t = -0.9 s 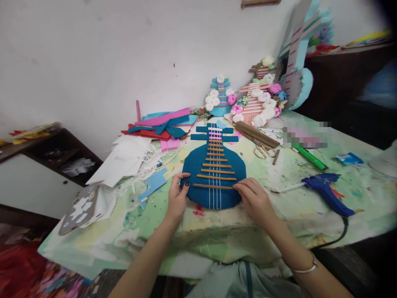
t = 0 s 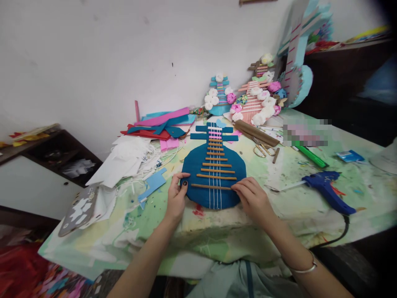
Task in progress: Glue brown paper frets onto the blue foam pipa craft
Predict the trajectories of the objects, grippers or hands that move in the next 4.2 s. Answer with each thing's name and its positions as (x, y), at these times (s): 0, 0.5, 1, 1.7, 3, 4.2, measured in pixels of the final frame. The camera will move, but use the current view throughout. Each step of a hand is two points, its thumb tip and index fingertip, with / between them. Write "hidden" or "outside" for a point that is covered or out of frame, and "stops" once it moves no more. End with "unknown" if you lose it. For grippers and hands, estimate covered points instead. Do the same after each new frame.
right hand: (238, 190)/(230, 190) (238, 190)/(230, 189) (238, 190)/(230, 190) (238, 189)/(230, 188) (213, 206)/(211, 188) unknown

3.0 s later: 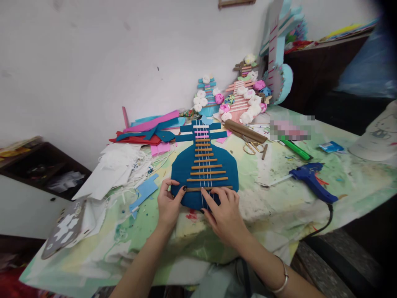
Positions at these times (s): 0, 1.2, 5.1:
blue foam pipa craft: (204, 166) (205, 166) (211, 180)
long rolled brown paper stick: (207, 190) (208, 190) (188, 192)
blue hot glue gun: (312, 178) (312, 178) (217, 218)
left hand: (184, 186)/(177, 185) (184, 186)/(176, 183) (190, 213)/(191, 200)

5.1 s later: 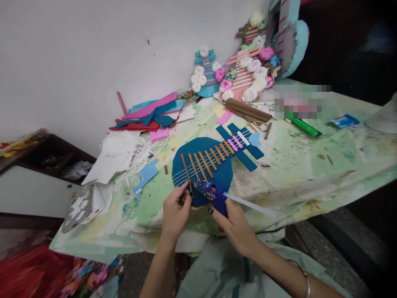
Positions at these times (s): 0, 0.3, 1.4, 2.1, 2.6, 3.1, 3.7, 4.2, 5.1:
blue foam pipa craft: (209, 161) (209, 161) (209, 161) (209, 161) (208, 162) (210, 165) (198, 135) (183, 120) (186, 119)
long rolled brown paper stick: (187, 174) (187, 174) (187, 174) (188, 175) (188, 175) (192, 169) (186, 150) (186, 136) (191, 137)
blue hot glue gun: (213, 195) (215, 197) (221, 210) (232, 226) (288, 195) (334, 169) (351, 142) (334, 137) (334, 137)
left hand: (190, 193)/(190, 181) (191, 193)/(191, 181) (190, 193)/(189, 181) (191, 192)/(190, 179) (192, 192)/(195, 181) (179, 157)/(175, 153) (175, 149)/(175, 143) (179, 147)/(175, 138) (171, 141)/(165, 133)
right hand: (212, 207)/(210, 209) (214, 210)/(210, 208) (220, 223)/(215, 214) (232, 236)/(227, 230) unknown

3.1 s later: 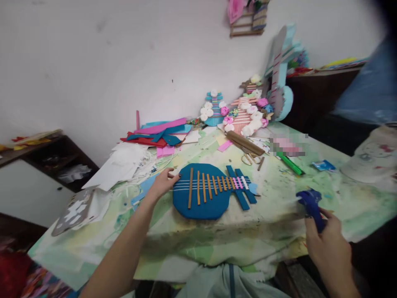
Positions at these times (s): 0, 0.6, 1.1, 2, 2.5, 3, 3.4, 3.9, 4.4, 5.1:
blue foam pipa craft: (207, 187) (200, 158) (190, 144) (192, 143) (192, 145) (193, 146) (198, 147) (196, 148) (193, 147) (197, 150)
long rolled brown paper stick: (190, 188) (188, 169) (191, 158) (194, 159) (196, 159) (199, 161) (202, 164) (201, 163) (199, 162) (202, 166)
blue hot glue gun: (311, 205) (324, 184) (307, 177) stops
left hand: (181, 175)/(178, 170) (178, 167)/(180, 162) (183, 166)/(180, 158) (177, 160)/(173, 152) (181, 161)/(174, 152) (183, 163)/(175, 153) (188, 165)/(180, 154) (185, 164)/(177, 154) (183, 163)/(175, 153) (186, 165)/(179, 155)
right hand: (305, 214)/(317, 208) (318, 194)/(331, 189) (209, 159)/(211, 146) (208, 156)/(210, 148) (208, 156)/(208, 152) (206, 155)/(216, 143) (213, 154)/(216, 153) (228, 144)/(229, 145) (258, 134)/(257, 138) (229, 140)/(230, 144)

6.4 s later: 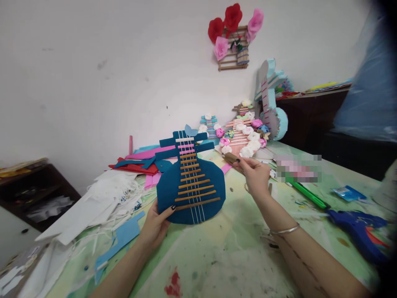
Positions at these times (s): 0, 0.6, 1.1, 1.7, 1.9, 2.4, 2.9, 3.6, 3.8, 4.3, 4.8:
blue foam pipa craft: (191, 180) (192, 181) (179, 175) (165, 171) (162, 169) (181, 177) (183, 178) (180, 176) (179, 177) (182, 178) (184, 179)
long rolled brown paper stick: (197, 204) (197, 205) (187, 195) (176, 188) (173, 187) (188, 197) (190, 198) (187, 196) (187, 196) (189, 198) (188, 201)
left hand: (175, 203)/(169, 188) (175, 204)/(171, 189) (167, 199)/(160, 186) (157, 196)/(149, 186) (153, 195)/(145, 185) (166, 200)/(160, 186) (167, 201)/(162, 187) (166, 199)/(160, 187) (166, 200)/(160, 187) (166, 201)/(160, 187) (168, 203)/(163, 189)
right hand: (239, 159)/(237, 159) (221, 170)/(220, 168) (249, 156)/(251, 156) (264, 152)/(266, 156) (258, 153)/(256, 155) (214, 180)/(216, 179) (222, 179)/(221, 181) (224, 169)/(226, 179) (231, 164)/(231, 176) (245, 157)/(246, 159) (258, 153)/(253, 164)

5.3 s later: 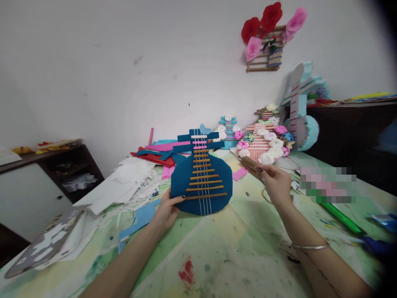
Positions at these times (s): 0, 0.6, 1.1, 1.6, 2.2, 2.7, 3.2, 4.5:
blue foam pipa craft: (202, 176) (212, 173) (222, 175) (222, 176) (206, 176) (208, 182) (219, 197) (158, 156)
long rolled brown paper stick: (205, 196) (211, 196) (217, 201) (221, 200) (209, 192) (208, 199) (213, 218) (161, 170)
folded brown paper sheet: (253, 167) (253, 167) (253, 167) (253, 167) (253, 167) (253, 167) (253, 167) (262, 170)
left hand: (186, 196)/(181, 180) (197, 196)/(189, 181) (207, 205)/(200, 190) (204, 201)/(199, 188) (189, 190)/(185, 178) (188, 192)/(186, 179) (193, 198)/(193, 184) (143, 180)/(142, 171)
right hand: (258, 168)/(256, 168) (226, 181)/(223, 176) (226, 179)/(228, 178) (239, 177)/(238, 180) (270, 165)/(270, 174) (248, 171)/(242, 168) (246, 175)/(242, 174) (278, 180)/(276, 179)

